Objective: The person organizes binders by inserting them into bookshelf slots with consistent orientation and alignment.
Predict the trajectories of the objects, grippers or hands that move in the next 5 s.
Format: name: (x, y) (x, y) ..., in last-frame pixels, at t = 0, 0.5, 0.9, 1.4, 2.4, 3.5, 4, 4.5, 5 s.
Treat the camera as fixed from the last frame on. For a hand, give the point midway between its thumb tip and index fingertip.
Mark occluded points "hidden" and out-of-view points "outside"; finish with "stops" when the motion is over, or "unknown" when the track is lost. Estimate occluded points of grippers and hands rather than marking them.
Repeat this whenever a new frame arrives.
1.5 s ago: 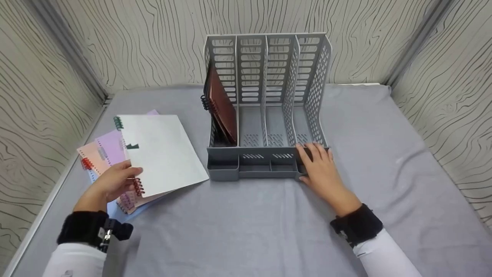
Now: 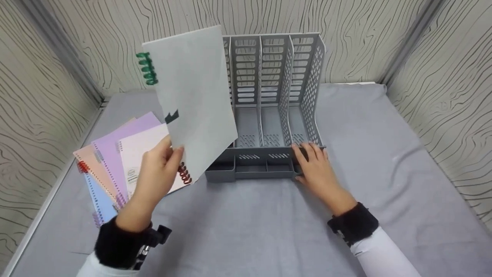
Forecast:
white binder with green and red rings: (194, 100) (211, 94) (228, 84) (235, 79) (232, 80) (240, 88) (233, 88) stops
left hand: (188, 155) (204, 148) (225, 127) (235, 115) (238, 119) (245, 135) (244, 135) (243, 129) (239, 126)

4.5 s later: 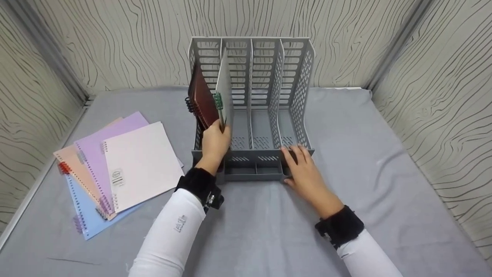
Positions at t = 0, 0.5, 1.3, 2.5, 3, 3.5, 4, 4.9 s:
left hand: (233, 131) (229, 127) (192, 144) (119, 195) (119, 195) (130, 191) (131, 191) (128, 187)

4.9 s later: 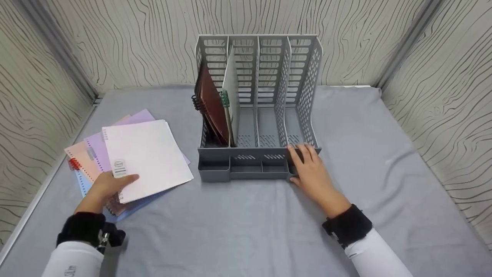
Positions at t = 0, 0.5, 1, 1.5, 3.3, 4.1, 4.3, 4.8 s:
pale pink binder: (146, 159) (148, 162) (146, 157) (139, 150) (149, 118) (195, 113) (211, 109) (238, 102)
left hand: (136, 183) (134, 180) (135, 176) (130, 171) (144, 164) (184, 166) (196, 161) (224, 139)

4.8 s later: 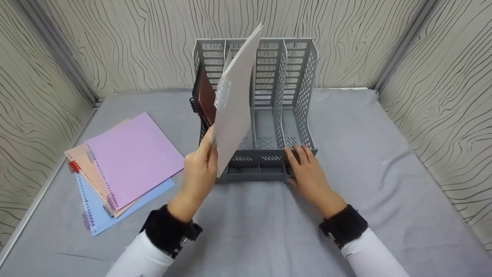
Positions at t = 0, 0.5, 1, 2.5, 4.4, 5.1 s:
pale pink binder: (234, 104) (239, 93) (241, 89) (240, 90) (229, 96) (229, 96)
left hand: (221, 141) (233, 123) (241, 115) (245, 127) (130, 184) (123, 185)

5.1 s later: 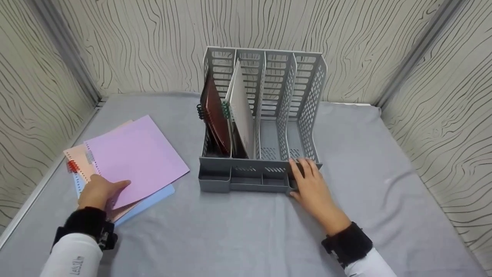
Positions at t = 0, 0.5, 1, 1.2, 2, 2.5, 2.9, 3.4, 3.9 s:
purple binder: (136, 159) (128, 154) (119, 147) (115, 144) (119, 120) (217, 118) (250, 111) (269, 97) (274, 97)

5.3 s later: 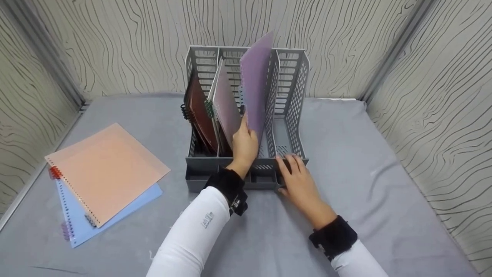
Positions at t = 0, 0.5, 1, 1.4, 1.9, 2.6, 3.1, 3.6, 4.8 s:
purple binder: (256, 91) (255, 92) (248, 98) (249, 96) (250, 97) (248, 96) (248, 99) stops
left hand: (254, 126) (254, 132) (253, 137) (253, 135) (254, 136) (252, 140) (254, 142) (249, 146) (145, 169)

